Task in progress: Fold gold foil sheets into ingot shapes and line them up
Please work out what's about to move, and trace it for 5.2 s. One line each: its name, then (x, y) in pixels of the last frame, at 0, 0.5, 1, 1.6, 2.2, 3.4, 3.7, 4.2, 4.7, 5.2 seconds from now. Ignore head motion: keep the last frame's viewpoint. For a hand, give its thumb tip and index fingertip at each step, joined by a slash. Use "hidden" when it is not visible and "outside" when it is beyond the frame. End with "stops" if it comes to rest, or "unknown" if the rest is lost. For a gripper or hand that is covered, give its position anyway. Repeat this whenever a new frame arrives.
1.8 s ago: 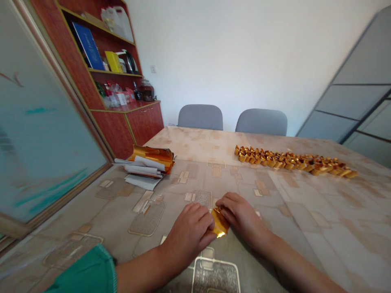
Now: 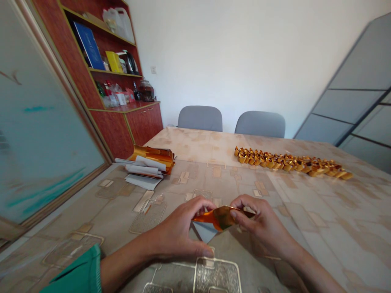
folded gold foil sheet: (218, 221) (222, 226) (222, 219) (222, 199) (223, 199) (224, 198) (224, 203) (231, 230) (227, 242) (226, 241)
left hand: (215, 256)/(217, 214) (205, 248)/(224, 234) (214, 225)/(215, 212) (216, 219)/(212, 201) (213, 221)/(210, 223) (215, 213)/(215, 207) (208, 212)/(212, 207) (212, 228)/(221, 231) (216, 250)/(213, 258) (212, 261)/(219, 259)
right hand: (232, 211)/(232, 218) (235, 210)/(234, 217) (230, 211)/(229, 215) (219, 220)/(213, 210) (219, 220)/(214, 212) (223, 211)/(226, 220) (226, 218)/(225, 223) (238, 244)/(236, 244) (240, 253)/(241, 260) (244, 253)/(239, 252)

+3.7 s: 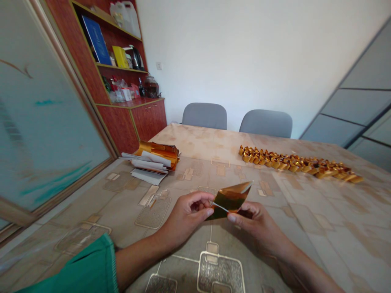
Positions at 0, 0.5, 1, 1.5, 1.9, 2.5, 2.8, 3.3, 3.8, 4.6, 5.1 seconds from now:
folded gold foil sheet: (229, 201) (236, 228) (231, 239) (229, 238) (230, 236) (231, 234) (231, 234) (233, 235) (232, 236) (235, 231) (235, 232)
left hand: (213, 209)/(216, 205) (217, 225)/(225, 228) (220, 246)/(216, 254) (216, 257)/(222, 256) (216, 251)/(224, 253) (221, 257)/(230, 245) (221, 261)/(229, 247) (222, 257)/(230, 251) (218, 253)/(231, 248) (220, 266)/(234, 243) (220, 269)/(234, 244)
right hand: (230, 216)/(229, 221) (242, 242)/(241, 242) (244, 251)/(244, 258) (247, 251)/(243, 250) (237, 231)/(238, 236) (236, 225)/(240, 232) (237, 226)/(240, 233) (237, 227)/(240, 232) (235, 229)/(235, 234) (239, 230)/(237, 225) (246, 234)/(237, 226)

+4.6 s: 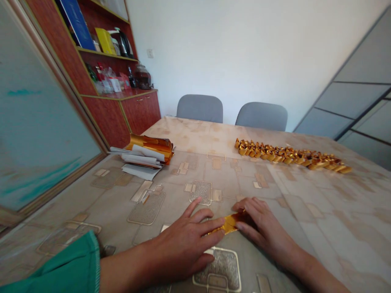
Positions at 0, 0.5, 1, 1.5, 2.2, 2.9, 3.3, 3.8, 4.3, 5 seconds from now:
folded gold foil sheet: (230, 223) (231, 224) (228, 226) (230, 224) (228, 223) (224, 222) (225, 217) (223, 206) (224, 213) (225, 233)
left hand: (216, 258)/(230, 235) (215, 261)/(229, 236) (208, 277)/(230, 239) (207, 278)/(229, 240) (225, 232)/(221, 233) (215, 223)/(218, 226) (222, 217)/(216, 222) (217, 202)/(212, 207) (219, 211)/(216, 215) (219, 241)/(223, 241)
right hand: (235, 222)/(233, 217) (241, 226)/(232, 218) (234, 225)/(234, 220) (237, 264)/(226, 226) (234, 220)/(232, 223) (228, 221)/(224, 221) (223, 219)/(224, 226) (230, 215)/(224, 212) (228, 220)/(228, 209) (236, 242)/(228, 245)

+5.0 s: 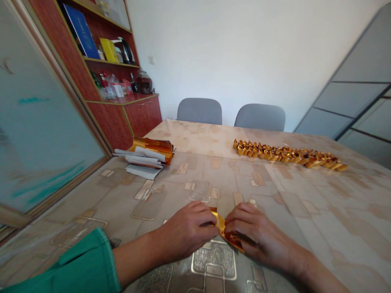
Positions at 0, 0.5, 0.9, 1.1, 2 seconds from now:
folded gold foil sheet: (222, 227) (224, 229) (217, 203) (216, 184) (204, 203)
left hand: (216, 234)/(220, 235) (212, 240)/(220, 238) (203, 205)/(210, 207) (209, 205)/(213, 208) (210, 207)/(211, 199)
right hand: (232, 235)/(225, 238) (239, 248)/(225, 245) (228, 218)/(221, 217) (230, 203)/(221, 197) (213, 222)/(204, 222)

